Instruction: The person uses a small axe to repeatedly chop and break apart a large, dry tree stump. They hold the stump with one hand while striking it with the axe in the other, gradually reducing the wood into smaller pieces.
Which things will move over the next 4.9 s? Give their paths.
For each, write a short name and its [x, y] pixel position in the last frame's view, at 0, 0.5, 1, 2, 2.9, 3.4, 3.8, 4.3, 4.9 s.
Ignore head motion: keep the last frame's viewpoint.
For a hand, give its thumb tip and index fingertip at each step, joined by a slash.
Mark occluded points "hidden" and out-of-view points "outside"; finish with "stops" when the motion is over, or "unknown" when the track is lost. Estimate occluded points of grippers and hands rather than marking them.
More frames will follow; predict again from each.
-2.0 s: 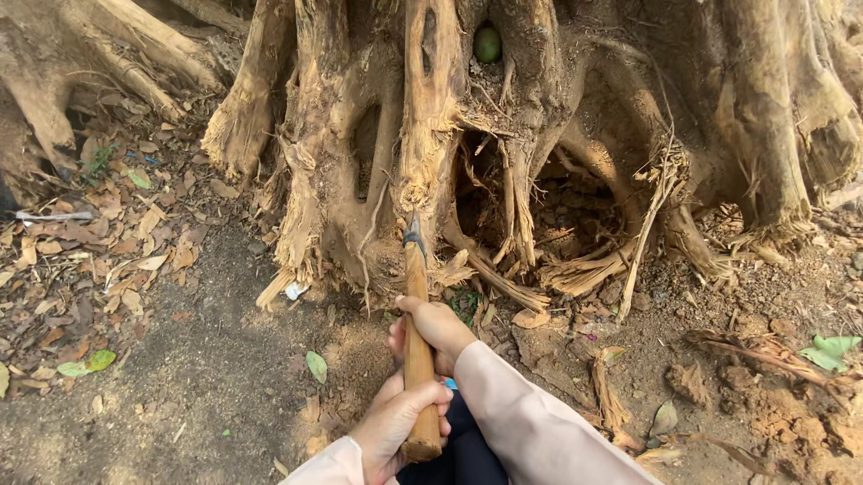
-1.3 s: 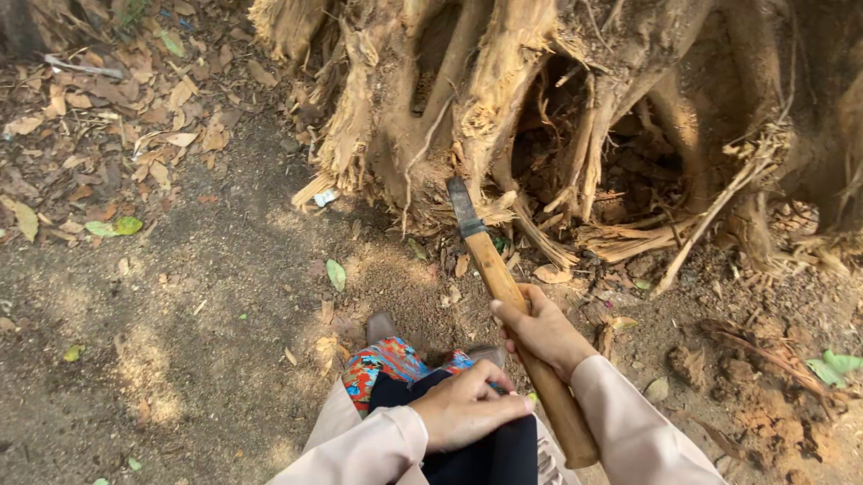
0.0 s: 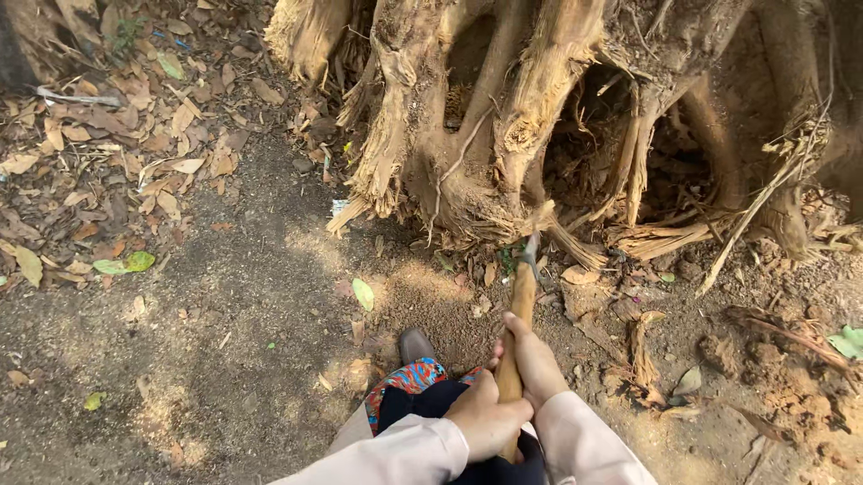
wooden-handled chisel-like axe: [514, 344] [475, 309] [461, 299] [511, 324] [768, 431] outside outside outside outside
left hand: [518, 409]/[481, 388] [484, 382]/[448, 348] [471, 360]/[445, 344] [516, 398]/[515, 366] [761, 465]/[746, 458] outside outside outside outside
right hand: [504, 311]/[499, 333] [467, 288]/[461, 306] [458, 275]/[453, 293] [494, 294]/[495, 300] outside outside outside outside outside

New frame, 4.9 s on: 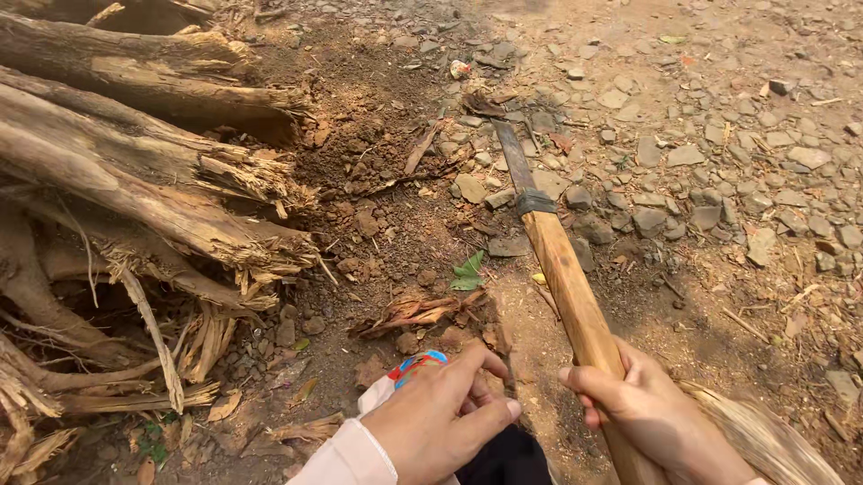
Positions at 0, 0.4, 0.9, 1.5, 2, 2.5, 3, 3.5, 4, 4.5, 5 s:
wooden-handled chisel-like axe: [577, 310] [501, 206] [466, 16] [442, 1] outside outside outside outside outside outside outside
left hand: [508, 413]/[495, 380] [498, 290]/[499, 303] [491, 22]/[490, 65] outside/[473, 4] outside outside outside outside outside outside outside
right hand: [563, 370]/[570, 360] [491, 247]/[489, 248] [479, 50]/[476, 57] [479, 22]/[466, 28] outside outside outside outside outside outside outside

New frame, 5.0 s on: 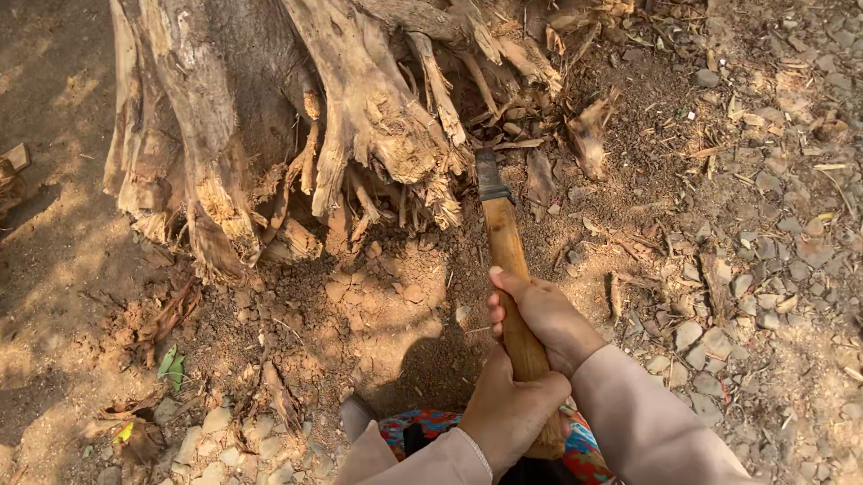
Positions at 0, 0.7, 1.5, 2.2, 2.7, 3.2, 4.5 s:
wooden-handled chisel-like axe: [516, 307] [542, 221] [516, 180] [526, 179] [500, 160] [535, 195] [534, 175]
left hand: [567, 385]/[555, 356] [598, 276]/[576, 262] [564, 212]/[548, 212] [560, 194]/[518, 197] [531, 168]/[519, 163] [573, 215]/[532, 208] [554, 195]/[528, 184]
right hand: [496, 273]/[499, 298] [526, 188]/[518, 218] [506, 166]/[505, 187] [516, 158]/[513, 172] [486, 138]/[484, 150] [526, 173]/[521, 189] [527, 151]/[517, 167]

